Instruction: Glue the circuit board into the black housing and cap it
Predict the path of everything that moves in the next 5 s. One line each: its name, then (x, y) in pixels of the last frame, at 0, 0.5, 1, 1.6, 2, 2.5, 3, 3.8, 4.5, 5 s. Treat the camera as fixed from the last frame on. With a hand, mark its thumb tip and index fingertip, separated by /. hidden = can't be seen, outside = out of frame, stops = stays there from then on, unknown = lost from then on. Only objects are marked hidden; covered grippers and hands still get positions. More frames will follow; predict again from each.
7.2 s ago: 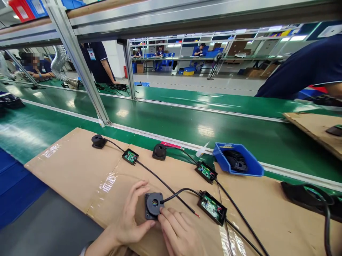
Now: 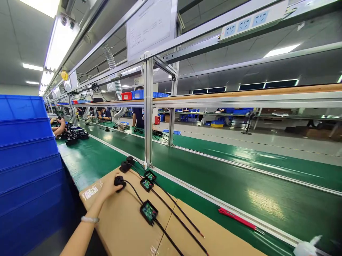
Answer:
black housing with cable and driver box: (120, 182) hidden hidden (119, 167) stops
small white glue bottle: (306, 249) (306, 249) (306, 249) (306, 249) (306, 249) outside outside outside outside outside

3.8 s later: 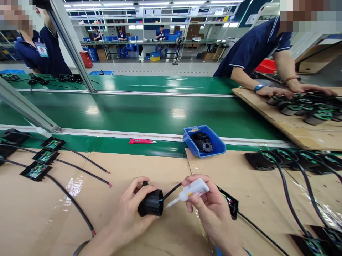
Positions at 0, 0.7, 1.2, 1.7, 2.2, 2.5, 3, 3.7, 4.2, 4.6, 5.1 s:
black housing with cable and driver box: (151, 203) (153, 204) (152, 203) (152, 204) (155, 207) (161, 212) (160, 213) (159, 211) (152, 200) (152, 198) (153, 203)
small white glue bottle: (192, 190) (186, 205) (185, 208) (187, 209) (202, 200) (193, 214) (184, 222) (200, 219) (173, 141) (165, 139) (166, 139)
left hand: (150, 208)/(157, 192) (146, 206)/(158, 192) (146, 206)/(158, 192) (146, 207)/(158, 192) (167, 230)/(157, 195) (171, 240)/(159, 201) (173, 245)/(159, 205) (170, 236)/(155, 200) (153, 213)/(157, 186) (153, 211)/(156, 188) (153, 203)/(152, 181)
right hand: (189, 190)/(188, 182) (181, 208)/(180, 198) (180, 211)/(179, 202) (182, 211)/(181, 203) (200, 200)/(200, 191) (185, 215)/(190, 207) (174, 224)/(178, 213) (192, 216)/(194, 210) (169, 137)/(169, 137) (159, 137)/(162, 134) (195, 135)/(199, 136)

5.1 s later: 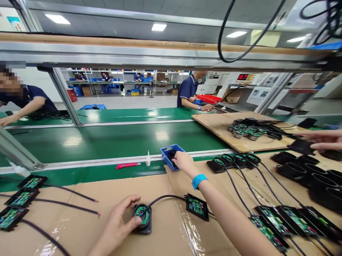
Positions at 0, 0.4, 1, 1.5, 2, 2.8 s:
black housing with cable and driver box: (142, 218) (145, 218) (142, 214) (143, 210) stops
round black plastic cap: hidden hidden (132, 215) (141, 210) stops
left hand: (141, 216)/(140, 198) (140, 216)/(151, 197) (138, 220)/(138, 200) (146, 221)/(146, 214) (148, 218)/(148, 213) (154, 226)/(148, 220)
right hand: (171, 154)/(174, 154) (144, 191)/(145, 198) (148, 218)/(151, 208) (153, 213)/(151, 204) (160, 213)/(153, 202) (160, 216)/(152, 220)

